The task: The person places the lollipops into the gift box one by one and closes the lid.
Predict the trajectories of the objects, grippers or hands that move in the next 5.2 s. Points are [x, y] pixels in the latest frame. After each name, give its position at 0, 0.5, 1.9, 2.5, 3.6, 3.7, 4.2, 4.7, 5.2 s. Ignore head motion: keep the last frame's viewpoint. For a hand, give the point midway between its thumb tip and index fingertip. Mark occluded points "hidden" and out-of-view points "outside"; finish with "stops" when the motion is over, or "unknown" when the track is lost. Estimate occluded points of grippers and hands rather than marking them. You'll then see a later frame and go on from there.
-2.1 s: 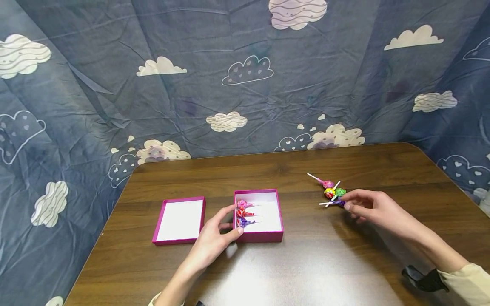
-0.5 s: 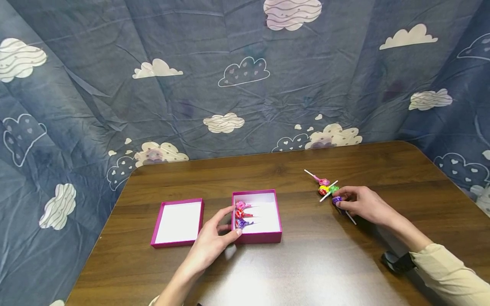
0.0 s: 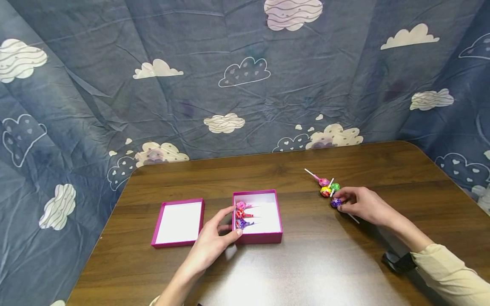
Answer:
purple lollipop: [337, 203] [337, 204] [313, 200] [295, 198] [254, 210] [251, 213] [243, 224] stops
right hand: [342, 203] [341, 203] [316, 201] [298, 199] [258, 209] [255, 212] [250, 225] [250, 229] [253, 229]

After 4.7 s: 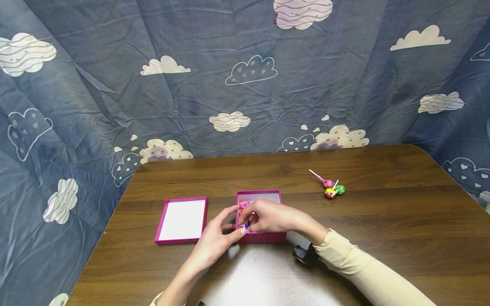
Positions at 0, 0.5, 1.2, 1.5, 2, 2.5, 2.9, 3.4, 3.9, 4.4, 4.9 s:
pink lollipop: [327, 183] [327, 183] [327, 183] [327, 183] [327, 183] [327, 183] [327, 183] [326, 184] [320, 185] [317, 184] [312, 186]
right hand: [254, 229] [257, 228] [254, 217] [269, 205] [303, 191] [327, 185] [330, 183] [329, 184] [325, 186] [320, 185] [315, 187]

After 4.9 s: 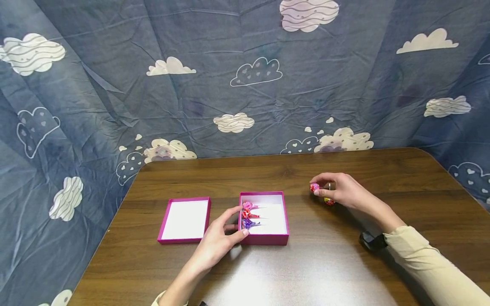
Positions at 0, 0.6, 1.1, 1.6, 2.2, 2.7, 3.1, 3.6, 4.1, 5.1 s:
pink lollipop: [315, 188] [305, 190] [290, 195] [270, 195] [257, 204] [256, 208] stops
right hand: [318, 189] [308, 191] [294, 196] [275, 194] [263, 204] [261, 208] [260, 209] [262, 209] [261, 206] [294, 202]

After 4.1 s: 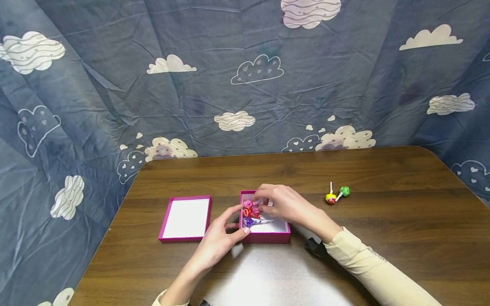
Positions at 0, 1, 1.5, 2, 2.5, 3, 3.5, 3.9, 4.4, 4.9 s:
yellow lollipop: [331, 198] [331, 198] [331, 198] [331, 198] [331, 200] [327, 204] [324, 208] [319, 208] [314, 209] [308, 207]
right hand: [262, 205] [295, 201] [322, 192] [336, 189] [336, 196] [331, 205] [328, 210] [322, 209] [318, 212] [311, 209]

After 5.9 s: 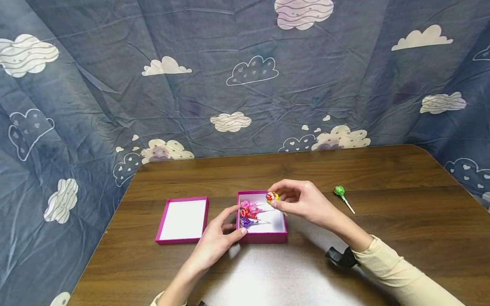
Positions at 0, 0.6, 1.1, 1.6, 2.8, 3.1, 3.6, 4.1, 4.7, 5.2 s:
yellow lollipop: [273, 198] [257, 206] [253, 213] [253, 216] [258, 224] stops
right hand: [277, 198] [263, 207] [259, 214] [261, 216] [261, 210] [263, 211] [273, 206] [303, 197] [333, 192] [346, 192]

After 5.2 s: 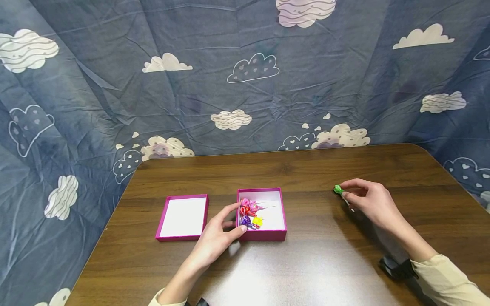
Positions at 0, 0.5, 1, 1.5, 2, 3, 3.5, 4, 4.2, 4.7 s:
green lollipop: [338, 190] [341, 188] [338, 194] [333, 194] [319, 191] [273, 201] [261, 211] [257, 221] stops
right hand: [346, 190] [346, 189] [341, 194] [337, 195] [321, 192] [277, 202] [267, 213] [266, 222] stops

